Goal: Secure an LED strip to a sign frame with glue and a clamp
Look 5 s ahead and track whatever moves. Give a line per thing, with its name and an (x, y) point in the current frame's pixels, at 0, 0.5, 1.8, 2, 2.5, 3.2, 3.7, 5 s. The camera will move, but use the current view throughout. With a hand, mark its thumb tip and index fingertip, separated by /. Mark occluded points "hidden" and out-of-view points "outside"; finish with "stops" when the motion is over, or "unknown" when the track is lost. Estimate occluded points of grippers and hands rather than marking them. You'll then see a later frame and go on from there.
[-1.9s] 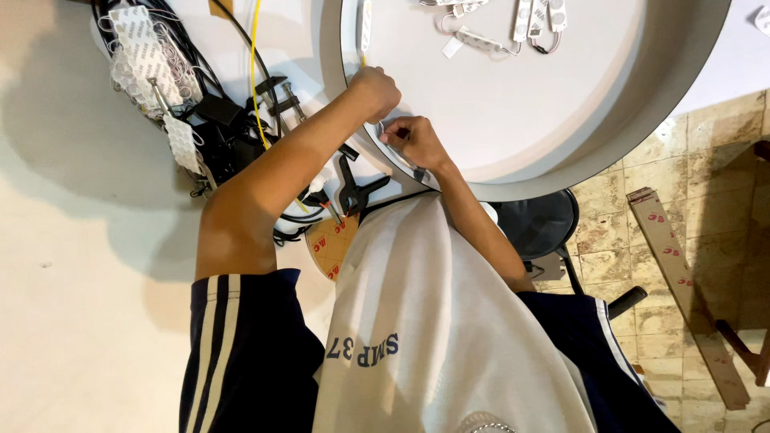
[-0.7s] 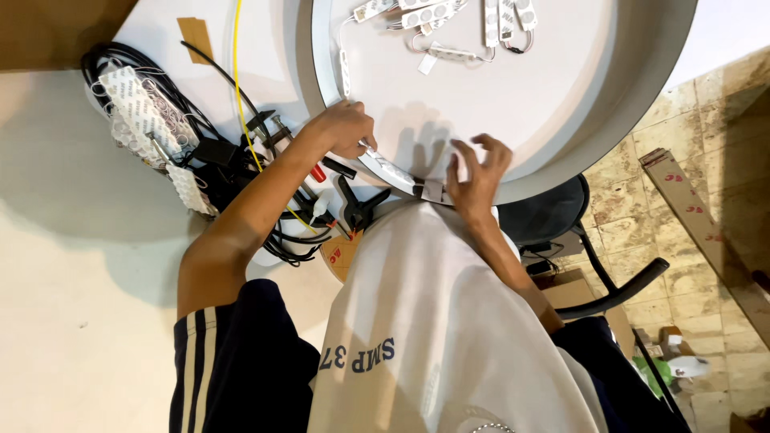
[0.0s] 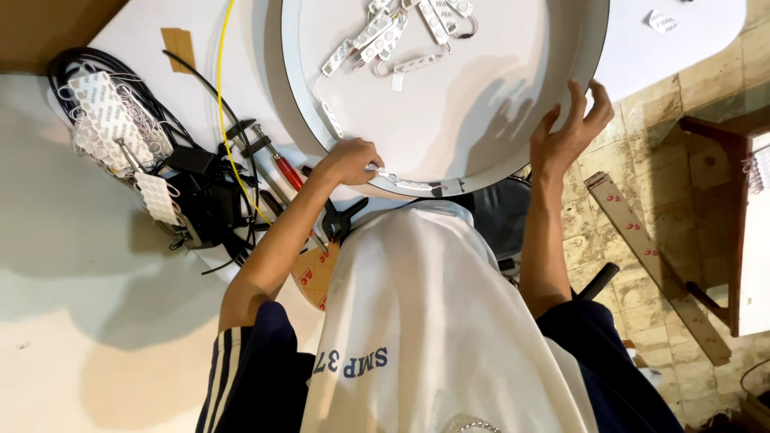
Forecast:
white LED module strip: (385, 42) (386, 42) (382, 47) (383, 46) (381, 51) (379, 55) stops
right hand: (562, 113)/(568, 82) (398, 182)/(392, 177) (393, 175)/(390, 166) (396, 174)/(394, 170) (392, 179)/(390, 176) (393, 187)/(392, 187) (396, 187)/(394, 185) (404, 193)/(395, 189)

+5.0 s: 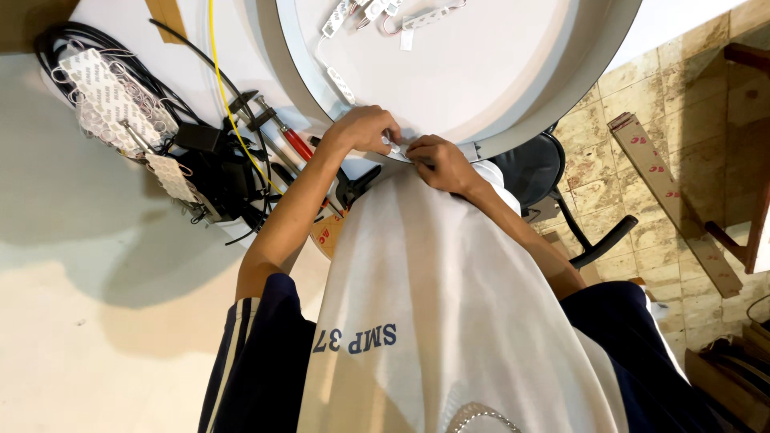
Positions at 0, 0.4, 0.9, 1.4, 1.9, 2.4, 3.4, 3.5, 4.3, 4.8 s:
white LED module strip: (383, 12) (385, 0) outside outside outside outside outside outside (384, 8) (381, 11)
left hand: (388, 150)/(395, 147) (388, 145)/(396, 145) (389, 144)/(395, 143) (387, 144)/(394, 144) (391, 144)/(395, 143) (390, 144)/(395, 143) (376, 160)/(390, 149) (375, 156)/(391, 149) (358, 153)/(366, 140) (364, 149)/(372, 147)
right hand: (417, 164)/(407, 159) (421, 172)/(411, 159) (428, 169)/(423, 162) (423, 162)/(420, 160) (424, 163)/(421, 162) (423, 164)/(422, 163) (418, 168)/(417, 163) (417, 170)/(417, 163) (385, 168)/(381, 145) (386, 165)/(385, 151)

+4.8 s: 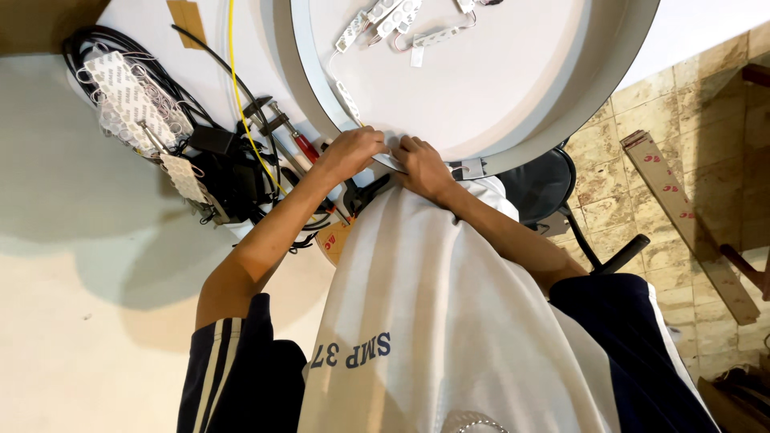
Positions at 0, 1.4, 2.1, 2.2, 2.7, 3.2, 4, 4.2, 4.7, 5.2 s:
round grey sign frame: (473, 46) outside outside outside (441, 3) (430, 12) (443, 8) (444, 5) (462, 2) (462, 2)
white LED module strip: (395, 22) (346, 31) (346, 31) (346, 31) (346, 31) (346, 31) outside outside outside outside
left hand: (373, 156)/(381, 155) (407, 160)/(372, 158) (474, 80)/(416, 69) (453, 82)/(406, 61) (423, 66)/(390, 31) (307, 21)/(258, 18) outside outside outside outside
right hand: (394, 173)/(394, 159) outside (481, 47)/outside (497, 60)/outside (533, 120)/(513, 65) (396, 38)/(384, 35) outside outside outside (325, 9)/outside

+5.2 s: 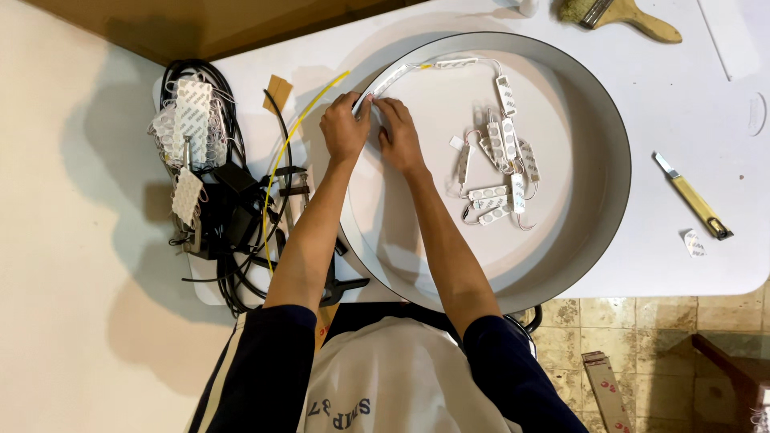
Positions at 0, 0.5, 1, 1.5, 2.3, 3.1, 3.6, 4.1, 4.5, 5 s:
white LED module strip: (503, 142) (495, 140) (500, 136) (495, 133) (493, 126) (478, 122) stops
right hand: (382, 130)/(372, 98) (376, 126)/(371, 93) (376, 128)/(370, 96) (372, 132)/(365, 106) (376, 82)/(365, 77) (372, 87)/(367, 79) (372, 93)/(369, 84) (377, 81)/(367, 82) (374, 90)/(375, 83) (373, 93)/(374, 84)

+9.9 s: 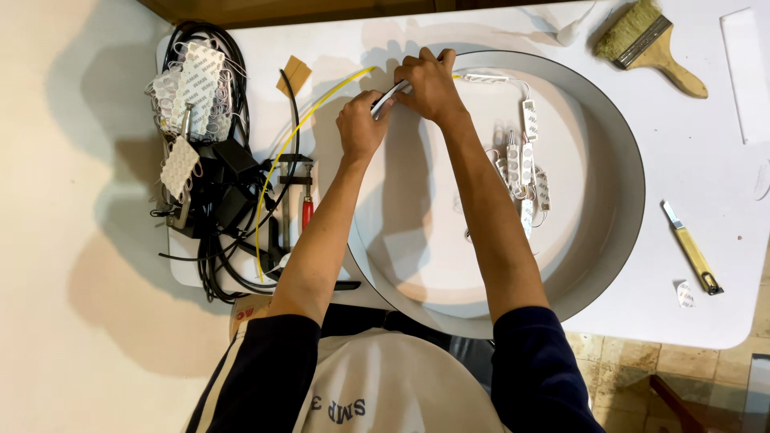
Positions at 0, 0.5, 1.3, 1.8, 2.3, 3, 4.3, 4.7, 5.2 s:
left hand: (389, 100)/(384, 101) (388, 98)/(382, 100) (392, 99)/(382, 102) (381, 131)/(368, 91) (391, 107)/(385, 87) (393, 101)/(388, 91) (407, 103)/(392, 93) (401, 99)/(389, 94) (393, 106)/(387, 98)
right hand: (395, 94)/(401, 86) (395, 91)/(399, 83) (405, 92)/(399, 85) (392, 91)/(397, 82) (401, 87)/(403, 82) (426, 128)/(414, 108) (399, 140)/(414, 101) (389, 141)/(401, 94) (396, 146)/(401, 98)

